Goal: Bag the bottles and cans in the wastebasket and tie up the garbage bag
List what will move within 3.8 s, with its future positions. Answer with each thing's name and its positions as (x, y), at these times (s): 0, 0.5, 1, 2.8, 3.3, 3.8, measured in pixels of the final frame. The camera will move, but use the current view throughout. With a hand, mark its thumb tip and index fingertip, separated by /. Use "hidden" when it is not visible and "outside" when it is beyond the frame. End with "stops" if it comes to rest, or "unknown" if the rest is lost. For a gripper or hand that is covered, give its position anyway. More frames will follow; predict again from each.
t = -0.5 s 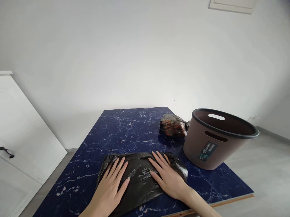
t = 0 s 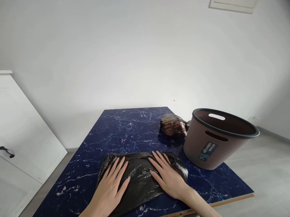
empty black bin liner: (141, 180) (141, 180) (141, 180) (137, 190) (142, 191) (133, 180)
left hand: (127, 180)/(128, 161) (127, 180)/(128, 161) (128, 181)/(128, 161) (107, 166)/(104, 165) (112, 175)/(109, 176) (116, 160)/(121, 161)

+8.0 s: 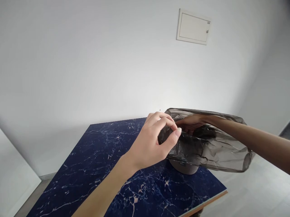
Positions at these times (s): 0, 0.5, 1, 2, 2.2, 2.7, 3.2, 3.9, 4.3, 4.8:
empty black bin liner: (206, 142) (203, 142) (205, 141) (195, 134) (195, 135) (196, 140) stops
black bag of bottles and cans: hidden hidden (158, 130) (158, 130) (158, 130) (158, 130) (158, 130) (156, 134) stops
left hand: (179, 132)/(178, 136) (179, 146)/(177, 149) (180, 140)/(178, 134) (172, 135)/(170, 135) (166, 133)/(165, 132) (153, 141)/(154, 141) (138, 151)/(139, 151) (129, 164)/(132, 165) (130, 166)/(133, 167) (130, 167)/(133, 168)

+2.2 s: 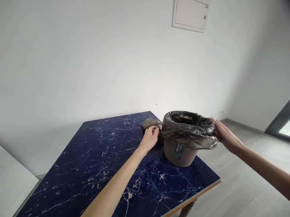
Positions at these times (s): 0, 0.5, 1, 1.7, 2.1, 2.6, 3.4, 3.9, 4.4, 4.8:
empty black bin liner: (189, 129) (189, 135) stops
black bag of bottles and cans: (151, 125) (151, 125) (151, 125) (150, 129) (149, 131) (151, 131) (132, 158) (134, 164) (130, 163) (126, 163)
left hand: (160, 128)/(159, 127) (146, 137)/(147, 136) (130, 148)/(132, 148) (122, 161)/(125, 162) (123, 163)/(126, 164) (123, 164)/(127, 165) (109, 158)/(113, 158) (119, 186)/(122, 182) (132, 182)/(130, 165) (120, 176)/(123, 167)
right hand: (211, 119)/(202, 118) (217, 130)/(220, 115) (182, 168)/(168, 162) (148, 141)/(146, 130) (144, 143)/(143, 136) (146, 135)/(146, 136) (130, 169)/(135, 186) (155, 172)/(156, 189) (163, 162)/(167, 169) (165, 165)/(166, 174)

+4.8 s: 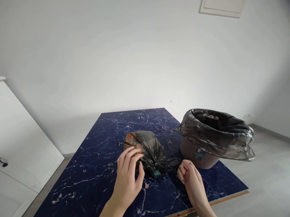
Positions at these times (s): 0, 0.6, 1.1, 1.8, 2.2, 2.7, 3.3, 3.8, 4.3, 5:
black bag of bottles and cans: (146, 152) (147, 155) (145, 157) (144, 163) (139, 164) (127, 169) (127, 173) (135, 173) (142, 172) (145, 174)
left hand: (140, 163)/(144, 155) (150, 173)/(150, 168) (134, 174)/(135, 171) (130, 176)/(133, 166) (110, 175)/(108, 177) unknown
right hand: (185, 160)/(185, 169) (178, 158)/(173, 168) (149, 176)/(148, 171) (161, 166)/(171, 175) (173, 168)/(178, 179) (167, 160)/(172, 166) (153, 148)/(159, 154) (170, 157)/(179, 166) (175, 166)/(185, 176) (175, 167)/(185, 176)

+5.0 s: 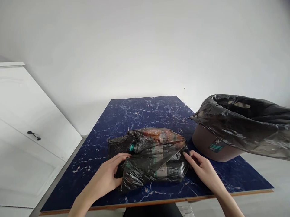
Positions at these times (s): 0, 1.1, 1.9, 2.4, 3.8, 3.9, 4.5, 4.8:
black bag of bottles and cans: (152, 157) (151, 154) (151, 155) (150, 156) (152, 166) (151, 167) (149, 165) (149, 165)
clear plastic bottle with teal cap: hidden (62, 152) (90, 130) (88, 128) stops
clear plastic bottle with teal cap: (147, 149) (147, 149) (147, 149) (147, 149) (126, 152) (118, 153) (100, 132) (103, 129)
left hand: (129, 173)/(133, 157) (15, 157)/(32, 156) (89, 117)/(82, 113) (110, 146)/(111, 142) (110, 150)/(113, 144) (97, 143)/(101, 139) (96, 121)/(94, 117) (104, 118)/(101, 113)
right hand: (184, 154)/(193, 164) (191, 150)/(194, 161) (189, 152)/(194, 162) (188, 153)/(193, 163) (190, 152)/(191, 162) stops

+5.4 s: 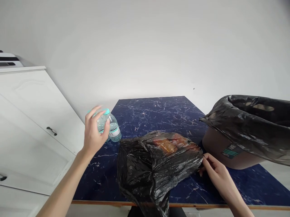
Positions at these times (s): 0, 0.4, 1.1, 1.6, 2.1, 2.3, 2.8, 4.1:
black bag of bottles and cans: (156, 165) (159, 164) (162, 164) (164, 167) (162, 179) (162, 179) (163, 180) (162, 175)
orange soda can: (166, 146) (166, 146) (161, 149) (155, 153) (86, 147) (90, 146) hidden (96, 144)
left hand: (110, 122)/(108, 112) (150, 165)/(155, 161) unknown
right hand: (200, 156)/(201, 166) (200, 156)/(201, 167) (199, 156)/(202, 166) (207, 151)/(207, 161) (209, 151)/(210, 161) (208, 151)/(209, 162) (208, 152)/(208, 162) (205, 151)/(209, 164)

